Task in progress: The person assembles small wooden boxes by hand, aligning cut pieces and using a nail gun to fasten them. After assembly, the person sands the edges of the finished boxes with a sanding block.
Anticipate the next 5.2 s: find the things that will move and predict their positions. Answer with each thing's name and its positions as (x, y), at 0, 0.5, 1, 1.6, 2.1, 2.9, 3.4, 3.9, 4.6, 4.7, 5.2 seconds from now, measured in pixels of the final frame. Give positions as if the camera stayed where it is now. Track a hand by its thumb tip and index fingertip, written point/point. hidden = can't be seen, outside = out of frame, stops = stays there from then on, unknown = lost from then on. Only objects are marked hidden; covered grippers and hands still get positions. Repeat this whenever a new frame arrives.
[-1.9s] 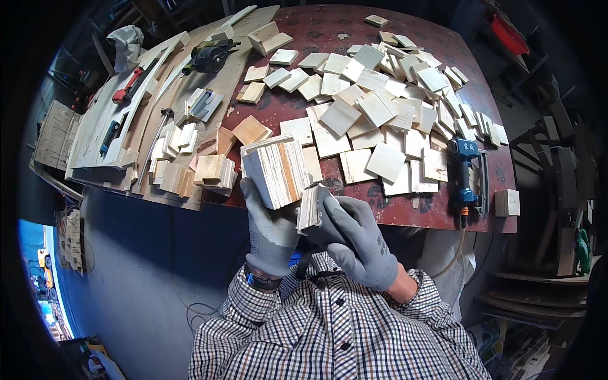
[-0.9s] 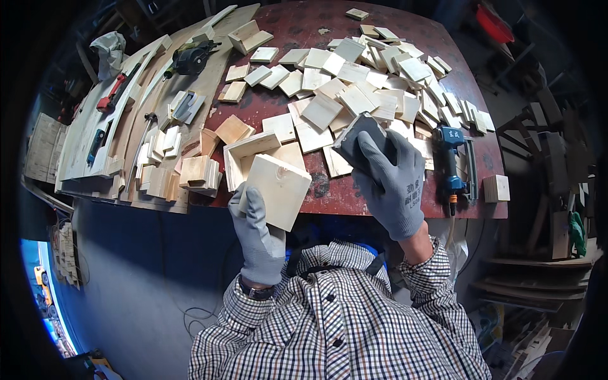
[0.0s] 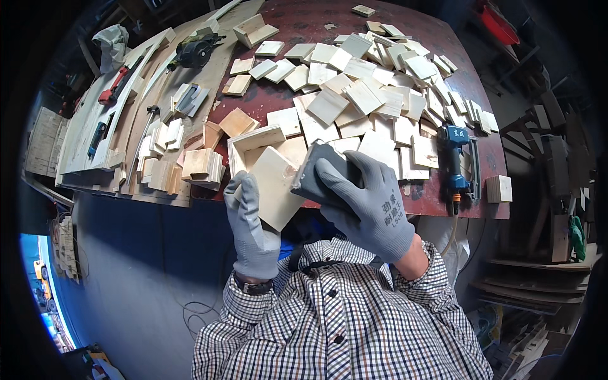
layered plywood block: (274, 186) (271, 177) (262, 209) (261, 197) (277, 202) (276, 190) (287, 200) (309, 212) (290, 206) (299, 197) (299, 190)
dark sanding block: (325, 175) (324, 195) (340, 161) (340, 169) (348, 168) (325, 201) (335, 194) (354, 167) (368, 176) (347, 189) (335, 175)
left hand: (246, 187)/(253, 168) (238, 181)/(261, 162) (231, 191)/(272, 163) (213, 192)/(255, 162) (248, 202)/(251, 164) (277, 218)/(246, 167) (295, 248)/(233, 172) (332, 265)/(252, 173) (262, 241)/(259, 175) (258, 212)/(269, 176) (287, 197)/(279, 169)
right hand: (329, 208)/(322, 162) (329, 217)/(321, 194) (354, 160)/(342, 129) (348, 175)/(336, 135) (352, 179)/(349, 136) (335, 239)/(346, 179) (336, 199)/(339, 164) (362, 202)/(362, 154) (374, 175)/(369, 152) (358, 196)/(350, 164) (337, 194)/(344, 157)

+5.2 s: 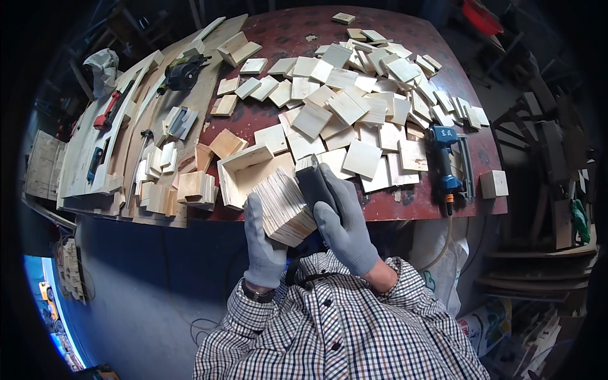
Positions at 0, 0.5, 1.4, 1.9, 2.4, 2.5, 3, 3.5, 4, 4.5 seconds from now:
layered plywood block: (285, 207) (272, 204) (243, 208) (249, 200) (285, 225) (285, 220) (283, 235) (287, 234) (305, 225) (306, 220)
dark sanding block: (317, 190) (319, 206) (272, 192) (286, 188) (324, 215) (332, 192) (334, 206) (320, 218) (351, 203) (337, 204)
left hand: (274, 214)/(265, 188) (245, 203)/(270, 184) (285, 220)/(265, 186) (282, 217)/(263, 187) (263, 225)/(273, 184) (266, 232)/(266, 180) (264, 252)/(272, 183) (293, 265)/(266, 181) (297, 235)/(283, 186) (322, 260)/(289, 186)
right hand: (319, 208)/(326, 171) (324, 230)/(317, 203) (279, 241)/(287, 181) (292, 233)/(309, 169) (319, 239)/(329, 207) (335, 214)/(343, 181) (331, 232)/(343, 196) (338, 243)/(320, 192) (350, 237)/(360, 185) (334, 231)/(344, 186)

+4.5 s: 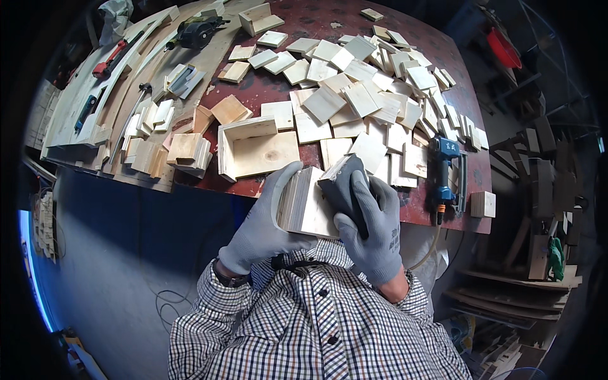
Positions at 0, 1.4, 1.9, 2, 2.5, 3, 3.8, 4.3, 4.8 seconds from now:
layered plywood block: (309, 202) (285, 182) (264, 171) (271, 167) (251, 160) (293, 185) (295, 201) (295, 199) (296, 204)
dark sanding block: (345, 192) (349, 172) (354, 185) (388, 159) (347, 202) (418, 205) stops
left hand: (318, 247)/(296, 165) (299, 204)/(269, 147) (280, 196)/(239, 144) (283, 197)/(241, 146) (264, 195)/(223, 151) (314, 220)/(253, 158) (312, 232)/(253, 159) (310, 235)/(255, 155) (308, 230)/(253, 159)
right hand: (336, 219)/(356, 175) (343, 206)/(362, 157) (356, 214)/(365, 168) (378, 175)/(395, 140) (344, 228)/(358, 195) (409, 208)/(429, 205) (402, 211)/(428, 207) (401, 213)/(428, 211) (394, 213)/(426, 205)

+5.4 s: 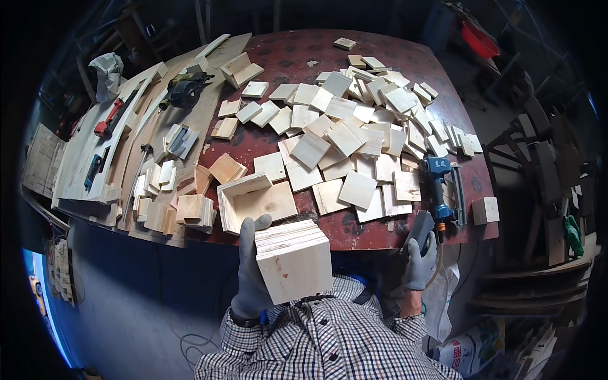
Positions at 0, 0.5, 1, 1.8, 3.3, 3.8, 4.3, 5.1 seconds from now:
layered plywood block: (294, 260) (298, 263) (294, 258) (327, 246) (412, 254) (469, 314) (450, 282) (434, 298)
left hand: (307, 276)/(251, 222) (307, 275)/(270, 228) (300, 282)/(268, 224) (294, 244)/(307, 223) (259, 220)/(277, 206) (264, 219)/(275, 210) (260, 224)/(273, 215) (257, 220)/(270, 213)
right hand: (412, 241)/(431, 232) (417, 240)/(427, 235) (416, 233)/(429, 234) (330, 259)/(341, 210) (446, 257)/(427, 235) (467, 311)/(485, 317) (436, 288)/(465, 281) (448, 292)/(439, 293)

